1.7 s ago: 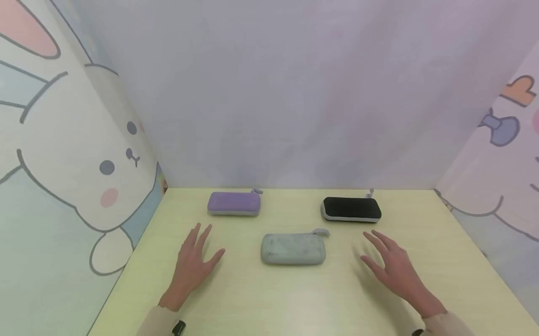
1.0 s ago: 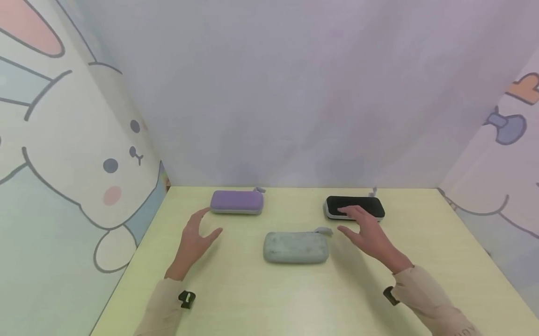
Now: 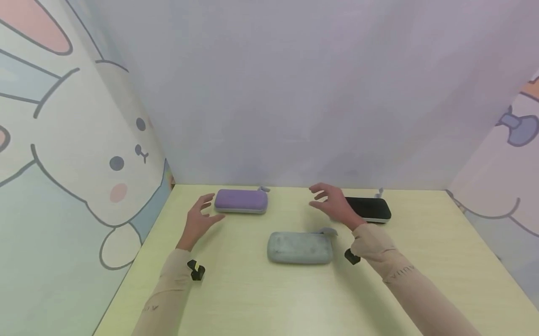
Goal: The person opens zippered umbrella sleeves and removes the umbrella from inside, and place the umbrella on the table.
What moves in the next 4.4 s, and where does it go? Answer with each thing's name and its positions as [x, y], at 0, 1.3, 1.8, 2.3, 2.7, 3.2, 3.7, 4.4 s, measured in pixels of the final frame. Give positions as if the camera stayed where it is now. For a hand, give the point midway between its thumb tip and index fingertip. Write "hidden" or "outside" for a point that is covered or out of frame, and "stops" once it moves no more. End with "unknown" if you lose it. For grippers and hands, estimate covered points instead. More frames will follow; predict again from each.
right hand: [311, 198] [279, 191] [273, 191] [264, 193] stops

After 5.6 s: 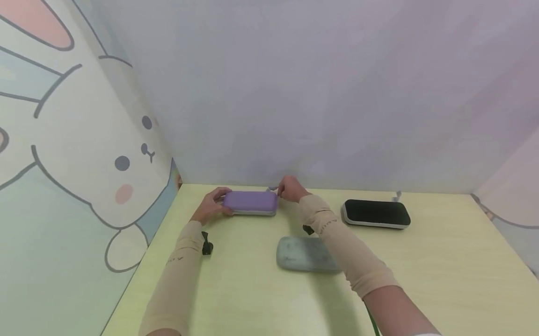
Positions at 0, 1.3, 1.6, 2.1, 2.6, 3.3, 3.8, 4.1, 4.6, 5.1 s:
right hand: [280, 196] [284, 201] [284, 201] [284, 203] [284, 208] [283, 212] [281, 215] [280, 216] stops

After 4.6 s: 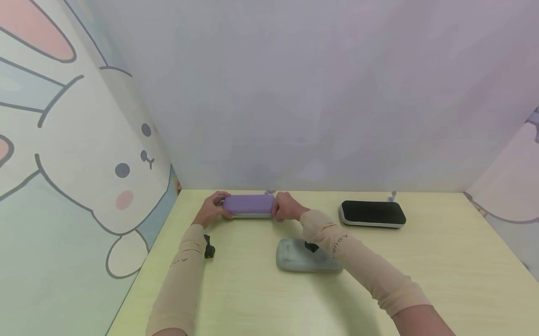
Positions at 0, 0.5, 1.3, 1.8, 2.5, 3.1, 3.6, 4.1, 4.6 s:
right hand: [277, 219] [275, 220] [270, 220] [265, 220] [260, 219] [256, 220] [246, 220] [238, 223] [236, 221]

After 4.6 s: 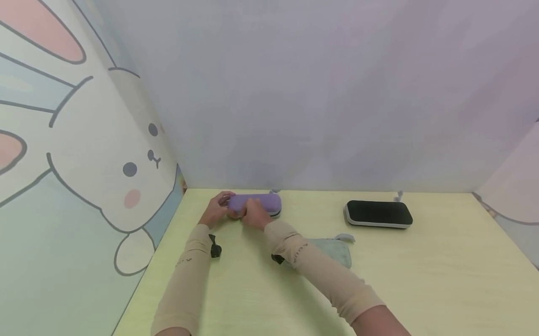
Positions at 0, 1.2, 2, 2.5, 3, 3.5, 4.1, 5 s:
left hand: [233, 204] [234, 208] [238, 217] [241, 221] [246, 218] [254, 213] stops
right hand: [241, 220] [245, 219] [254, 218] [258, 218] [264, 218] stops

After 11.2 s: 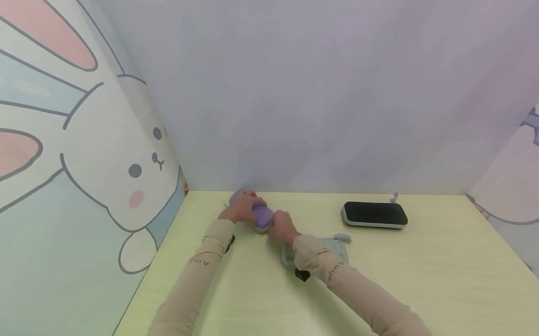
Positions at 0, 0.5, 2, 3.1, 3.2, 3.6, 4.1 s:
left hand: [261, 217] [262, 217] [239, 210] [232, 212] stops

